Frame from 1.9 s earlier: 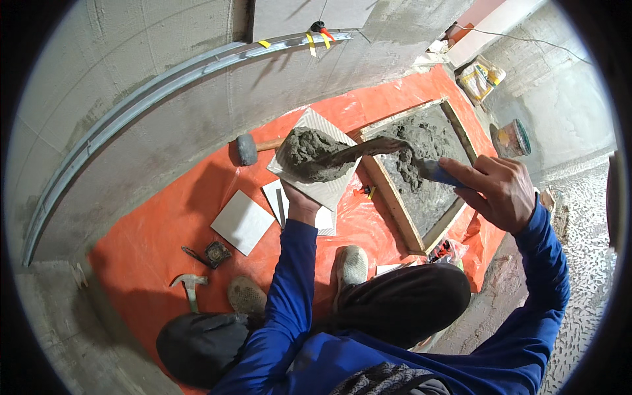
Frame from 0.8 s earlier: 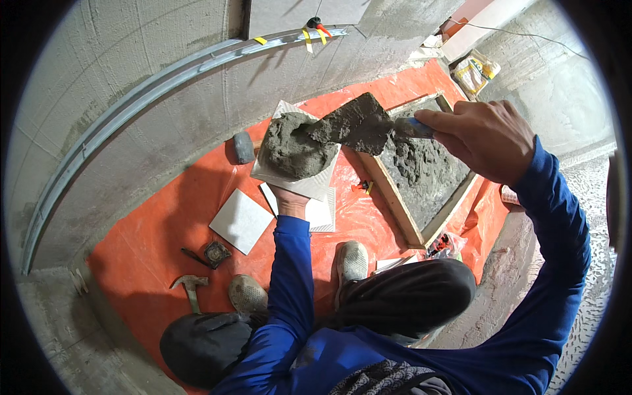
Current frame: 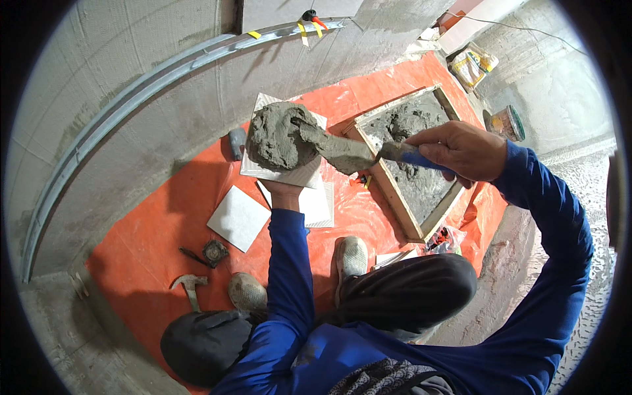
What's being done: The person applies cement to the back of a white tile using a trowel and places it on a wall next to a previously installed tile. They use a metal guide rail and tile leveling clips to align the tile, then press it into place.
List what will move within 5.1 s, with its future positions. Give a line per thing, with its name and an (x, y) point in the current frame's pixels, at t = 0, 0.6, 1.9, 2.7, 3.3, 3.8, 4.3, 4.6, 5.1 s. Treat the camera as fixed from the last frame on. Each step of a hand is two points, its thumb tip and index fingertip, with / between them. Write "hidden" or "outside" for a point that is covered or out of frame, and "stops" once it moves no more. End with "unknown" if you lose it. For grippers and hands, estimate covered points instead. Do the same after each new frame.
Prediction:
white square tile with cement on its back: (283, 141) (290, 149) (288, 146) (297, 154) (309, 155) (317, 160) (305, 155) (309, 157) (311, 157)
blue-handled trowel: (370, 153) (362, 160) (372, 171) (382, 128) (381, 121) (350, 122) (356, 171) (356, 176) (374, 130)
left hand: (242, 142)/(270, 114) (254, 153)/(276, 128) (250, 150)/(272, 123) (259, 156)/(279, 133) (270, 154)/(287, 135) (277, 153)/(297, 136) stops
right hand: (426, 148)/(411, 149) (413, 160)/(405, 155) (418, 165)/(407, 164) (430, 138)/(418, 122) (436, 128)/(424, 114) (411, 128)/(394, 113) (405, 159)/(408, 171) (407, 165)/(410, 174) (426, 136)/(422, 123)

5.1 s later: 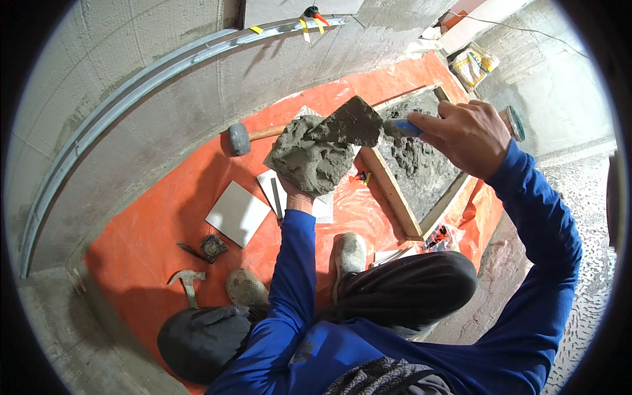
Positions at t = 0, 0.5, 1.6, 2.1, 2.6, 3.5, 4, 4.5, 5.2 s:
white square tile with cement on its back: (311, 153) (313, 153) (311, 158) (305, 137) (315, 116) hidden hidden (312, 153) (308, 151)
blue-handled trowel: (375, 126) (385, 125) (389, 175) (426, 171) (339, 167) (446, 181) (435, 186) (462, 162) (406, 171)
left hand: (273, 151)/(294, 132) (274, 153)/(294, 133) (277, 155)/(301, 137) (266, 137)/(295, 115) (268, 120)/(301, 97) unknown
right hand: (427, 133)/(423, 120) (443, 131)/(436, 121) (404, 204)/(402, 192) (401, 210)/(406, 193) (328, 193)/(333, 180) (446, 205)/(447, 196) (436, 203)/(433, 199) (453, 201)/(456, 184) (420, 208)/(419, 189)

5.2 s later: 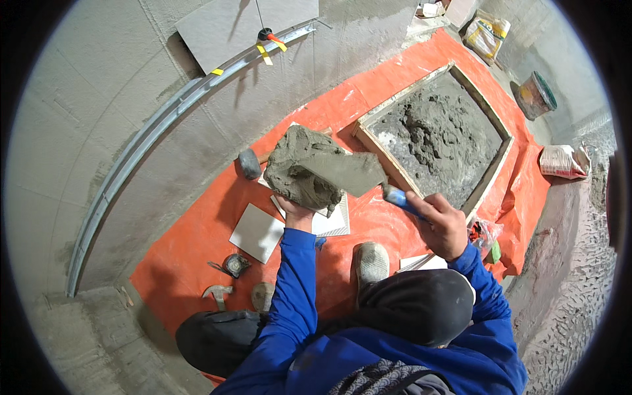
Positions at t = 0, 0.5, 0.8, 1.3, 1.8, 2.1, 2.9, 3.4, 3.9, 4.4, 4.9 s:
white square tile with cement on its back: (304, 168) (305, 175) (294, 172) (243, 160) (189, 136) (182, 131) (148, 124) (58, 69) hidden (106, 80) (150, 95)
blue-handled trowel: (375, 182) (386, 189) (456, 175) (453, 181) hidden hidden (457, 179) stops
left hand: (271, 173)/(290, 152) (270, 170)/(290, 149) (263, 164)/(287, 143) (206, 172)/(224, 142) (154, 158)/(166, 120) (148, 155)/(162, 117) (110, 157)/(115, 135) (22, 145)/(40, 124) unknown
right hand: (423, 214)/(414, 194) (432, 216)/(423, 196) (460, 206)/(464, 188) (461, 202)/(466, 186) (306, 139)/(305, 126) (217, 121)/(224, 107) (191, 102)/(196, 86) (121, 22)/(129, 20) (97, 1)/(114, 4) (153, 53)/(161, 49) (184, 77)/(193, 75)

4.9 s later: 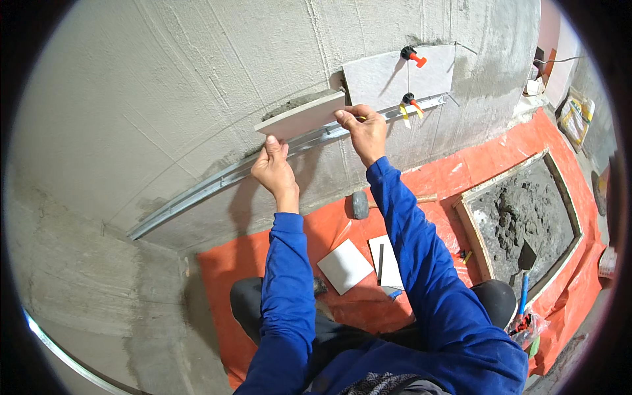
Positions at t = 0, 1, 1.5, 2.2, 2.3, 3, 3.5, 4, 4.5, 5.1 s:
white square tile with cement on its back: (301, 116) (307, 110) (308, 111) (309, 107) (309, 107) (315, 105) (313, 105) (311, 107) (310, 104) (301, 103)
left hand: (269, 135)/(278, 135) (286, 127)/(281, 129) (287, 127)/(282, 129) (286, 123)/(282, 126) (288, 123)/(282, 126) (296, 121)/(285, 128) (296, 120)/(285, 128) (294, 120)/(283, 127) (300, 122)/(281, 127) (293, 124)/(274, 128)
right hand: (336, 112)/(342, 113) (340, 105)/(345, 111) (340, 106)/(346, 113) (339, 103)/(347, 112) (340, 104)/(349, 111) (349, 62)/(340, 57) (348, 64)/(342, 61) (341, 81)/(342, 67) (337, 82)/(344, 66) (334, 104)/(341, 112)

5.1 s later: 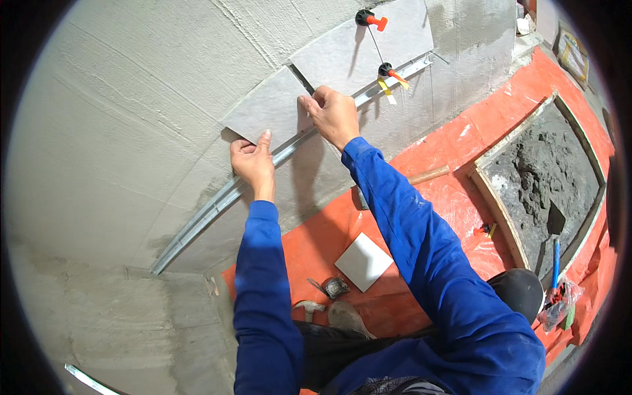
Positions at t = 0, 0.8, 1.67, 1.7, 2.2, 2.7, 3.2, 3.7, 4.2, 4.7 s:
right hand: (303, 100)/(314, 105) (303, 94)/(313, 98) (305, 94)/(315, 99) (305, 94)/(315, 99) (303, 92)/(314, 98) (288, 97)/(304, 103) (283, 108)/(293, 105) (299, 149)/(294, 136) (328, 160)/(300, 127) (327, 145)/(294, 111)

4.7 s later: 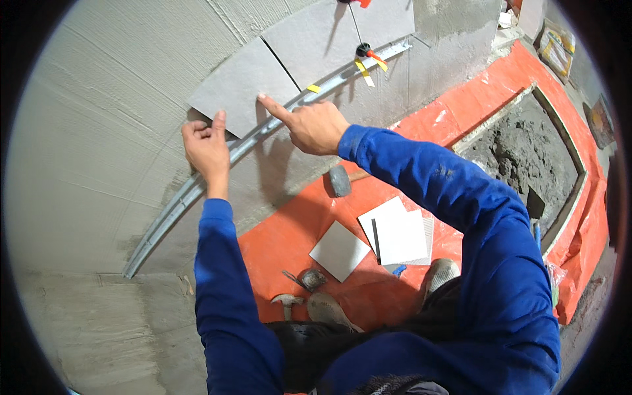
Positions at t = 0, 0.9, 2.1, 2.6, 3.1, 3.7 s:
left hand: (225, 113)/(205, 126) (267, 123)/(252, 92) unknown
right hand: (298, 129)/(263, 94) (307, 122)/(269, 89) (304, 117)/(266, 86) unknown

